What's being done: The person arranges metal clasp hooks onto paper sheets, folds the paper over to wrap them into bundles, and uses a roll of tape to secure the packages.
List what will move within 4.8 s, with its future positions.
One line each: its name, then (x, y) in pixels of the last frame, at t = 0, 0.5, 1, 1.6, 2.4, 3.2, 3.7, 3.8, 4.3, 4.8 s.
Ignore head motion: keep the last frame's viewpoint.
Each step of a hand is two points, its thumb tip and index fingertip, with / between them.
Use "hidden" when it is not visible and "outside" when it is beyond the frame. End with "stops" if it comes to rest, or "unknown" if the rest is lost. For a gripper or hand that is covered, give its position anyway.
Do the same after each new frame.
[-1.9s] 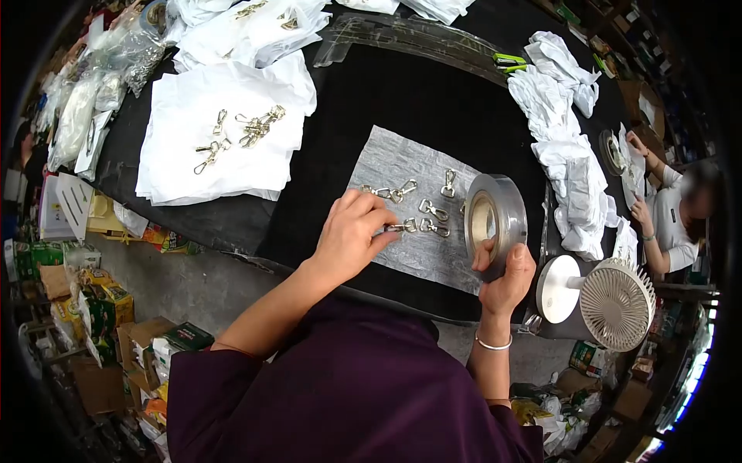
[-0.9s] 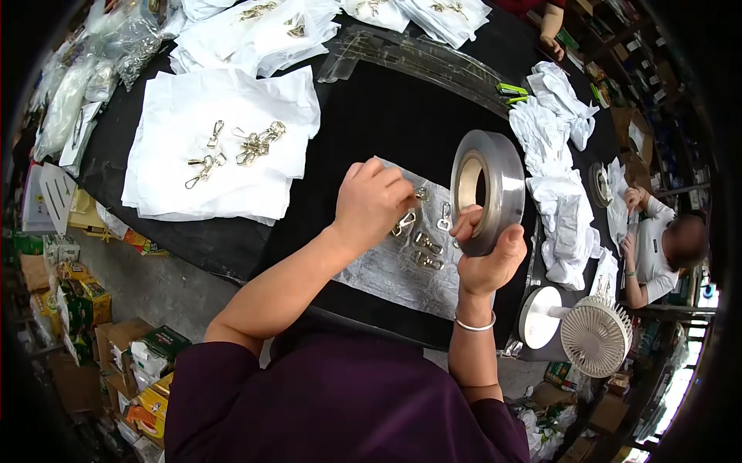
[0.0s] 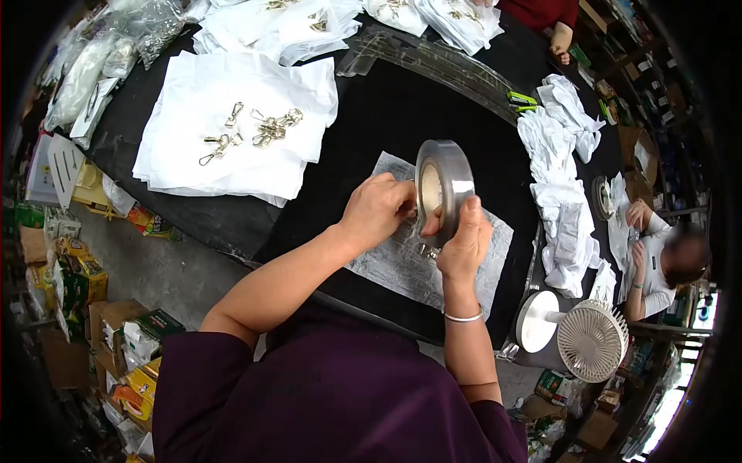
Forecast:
roll of clear tape: (445, 191) (456, 198) (478, 240) (474, 241) (475, 273) (510, 296) (462, 262) (493, 272) (515, 290) (519, 291)
metal clasp hook: hidden (385, 215) (392, 218) (402, 221) stops
metal clasp hook: (432, 236) (432, 236) (432, 236) (432, 236) (400, 242) stops
metal clasp hook: (451, 213) (451, 213) (451, 213) (451, 213) (451, 213) (451, 213) (451, 213) (451, 213) (452, 213) (466, 207)
left hand: (400, 210)/(408, 196) (369, 207)/(370, 204) (395, 234)/(401, 231) (393, 223)/(395, 222) (379, 248)/(387, 249) (445, 268)/(452, 268) (419, 261)/(424, 261) (424, 266)/(430, 261) (448, 209)/(458, 207) (459, 206)/(457, 200)
right hand: (470, 199)/(435, 219) (509, 237)/(454, 235) (509, 261)/(472, 261) (497, 260)/(466, 266) (490, 312)/(447, 298) (531, 314)/(496, 313) (489, 285)/(454, 287) (516, 293)/(484, 295) (530, 309)/(502, 308) (542, 311)/(513, 306)

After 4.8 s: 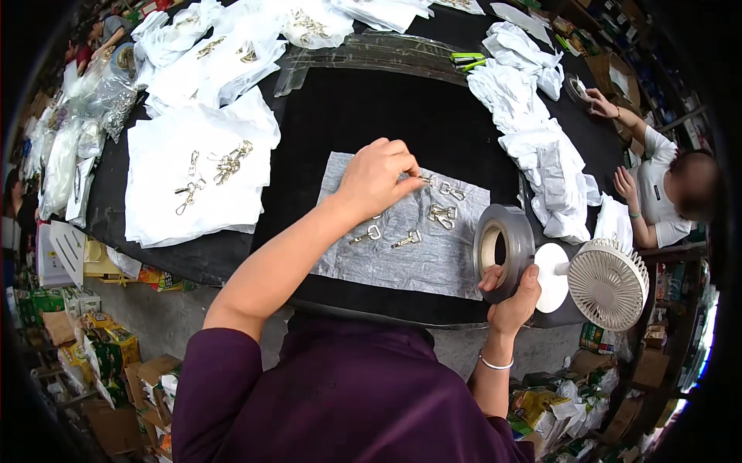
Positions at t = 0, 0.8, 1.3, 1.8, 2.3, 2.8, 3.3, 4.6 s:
roll of clear tape: (503, 252) (512, 213) (510, 208) (526, 227) (478, 250) (488, 243) (524, 244) (512, 262)
metal clasp hook: (423, 182) (407, 206) stops
metal clasp hook: (452, 192) (452, 192) (452, 192) (466, 194) (459, 211) (452, 227) (444, 242) (444, 242)
metal clasp hook: (444, 211) (444, 211) (444, 211) hidden hidden hidden hidden (466, 213)
left hand: (415, 183)/(411, 178) (397, 212)/(393, 207) (401, 200)/(399, 194) (457, 201)/(467, 194) (432, 250)/(435, 250) (434, 250)/(436, 249) (440, 215)/(435, 212) (456, 221)/(459, 218)
right hand: (535, 267)/(502, 270) (536, 222)/(499, 232) (513, 216)/(487, 233) (539, 231)/(505, 239) (488, 277)/(462, 276) (512, 263)/(480, 267) (543, 258)/(506, 265) (542, 270)/(506, 277)

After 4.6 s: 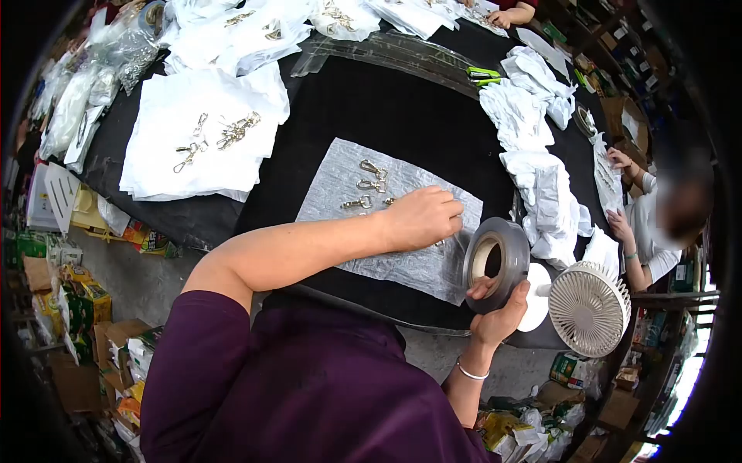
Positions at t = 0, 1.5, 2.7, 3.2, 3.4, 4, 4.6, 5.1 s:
roll of clear tape: (496, 265) (470, 150) stops
thin translucent paper sheet: (388, 208) (388, 208) (357, 194) (173, 128) (173, 128) (192, 120) (177, 130) (203, 94)
stack of white paper sheets with clasps: (204, 134) (204, 134) (204, 134) (204, 134) (204, 134) (202, 132) (181, 143) (221, 118)
metal clasp hook: (457, 216) (430, 201) hidden hidden hidden hidden hidden hidden
left hand: (446, 224)/(449, 220) (321, 191)/(307, 183) (306, 184)/(325, 146) (143, 132)/(136, 105) (172, 149)/(145, 116) (163, 141)/(164, 137) (146, 178)/(142, 157) (182, 150)/(186, 134)
right hand: (525, 282)/(488, 284) (470, 183)/(482, 178) (442, 192)/(445, 185) (282, 137)/(284, 128) (300, 154)/(302, 157) (238, 123)/(252, 128) (221, 132)/(228, 117) (267, 80)/(269, 67)

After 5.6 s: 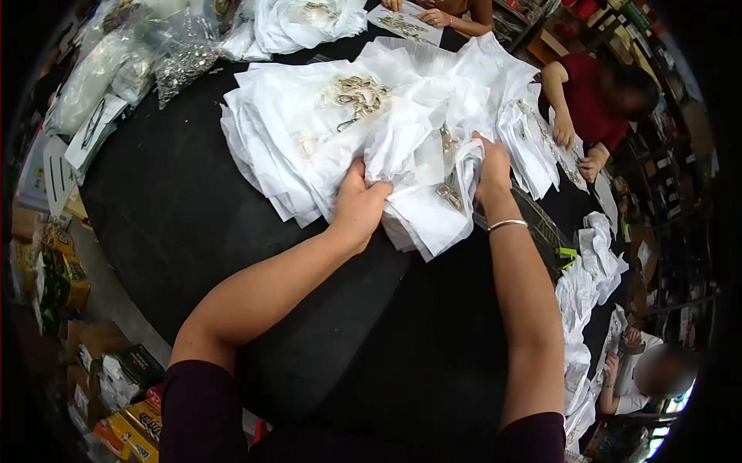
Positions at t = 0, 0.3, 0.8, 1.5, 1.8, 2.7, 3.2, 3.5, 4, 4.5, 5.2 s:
stack of white paper sheets with clasps: (427, 174) (443, 171) stops
white tissue sheet: hidden hidden hidden (463, 395) (469, 388) (440, 394) (452, 404) (444, 397) (436, 395) (451, 387) (487, 347)
left hand: (387, 187)/(382, 159) (385, 190)/(380, 159) (386, 255)/(364, 218) (455, 452)/(473, 439) (474, 399)/(492, 377) (434, 440)/(442, 442) (411, 436)/(416, 440) (372, 429)/(372, 434) (369, 444)/(376, 442) (414, 440)/(416, 438) (457, 373)/(468, 375)
right hand: (479, 133)/(484, 136) (494, 245)/(518, 225) (565, 390)/(580, 388) (479, 443)/(502, 435) (485, 447)/(494, 444) (502, 402)/(500, 407) (505, 434)/(507, 439) (468, 460)/(478, 456) (465, 461)/(472, 454) (497, 434)/(498, 431) (549, 398)/(551, 393)

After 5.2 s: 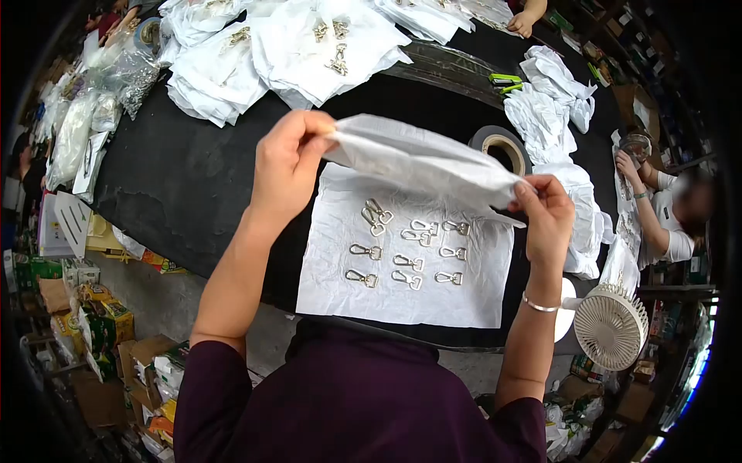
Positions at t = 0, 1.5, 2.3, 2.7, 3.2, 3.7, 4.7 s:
roll of clear tape: (499, 148) (511, 219) (502, 243) (509, 273) (497, 269) (482, 215) (471, 242)
white tissue sheet: (423, 162) (404, 133) stops
left hand: (330, 144)/(332, 137) (441, 231)/(441, 227) (448, 247)/(446, 243) (444, 279)/(442, 274) (436, 258)/(432, 253) (416, 218)/(410, 218) (409, 239)/(405, 231)
right hand: (516, 189)/(517, 184) (533, 234)/(509, 238) (533, 257)/(503, 255) (540, 304)/(512, 292) (527, 287)/(500, 280) (509, 244)/(481, 238) (498, 273)/(466, 259)

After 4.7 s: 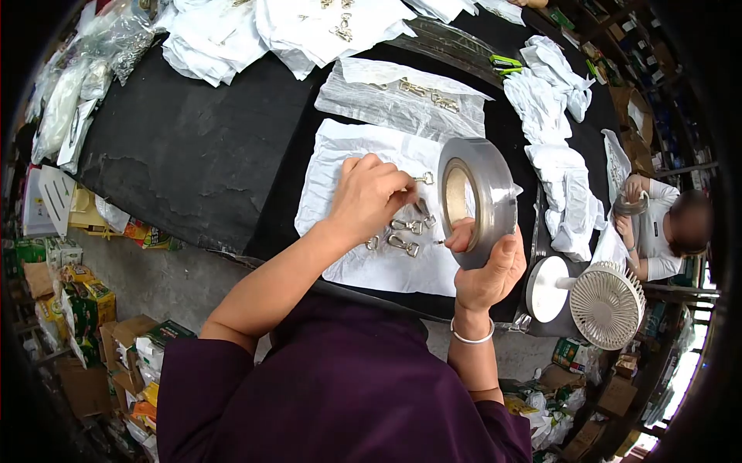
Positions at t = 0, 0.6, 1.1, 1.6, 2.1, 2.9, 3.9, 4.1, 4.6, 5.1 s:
roll of clear tape: (478, 203) (429, 183) (461, 208) (456, 194) (478, 233) (447, 255) (361, 167) (385, 159) (346, 129) (421, 198)
metal clasp hook: (364, 169) (364, 169) (364, 169) (364, 169) (364, 169) (364, 169) (355, 167) (353, 167) stops
left hand: (408, 203)/(405, 194) (410, 204)/(406, 202) (407, 204)/(405, 202) (408, 204)/(405, 198) (399, 228)/(395, 224) (393, 250)/(390, 245) (356, 194)/(352, 187) (349, 185)/(343, 180) (343, 167)/(340, 161) (352, 224)/(343, 218)
right hand: (511, 229)/(475, 217) (451, 212)/(434, 209) (491, 220)/(468, 232) (482, 201)/(457, 211) (512, 272)/(478, 252) (484, 298)/(450, 277) (383, 178)/(370, 194) (408, 161)/(390, 179) (373, 120)/(358, 147) (464, 212)/(429, 216)

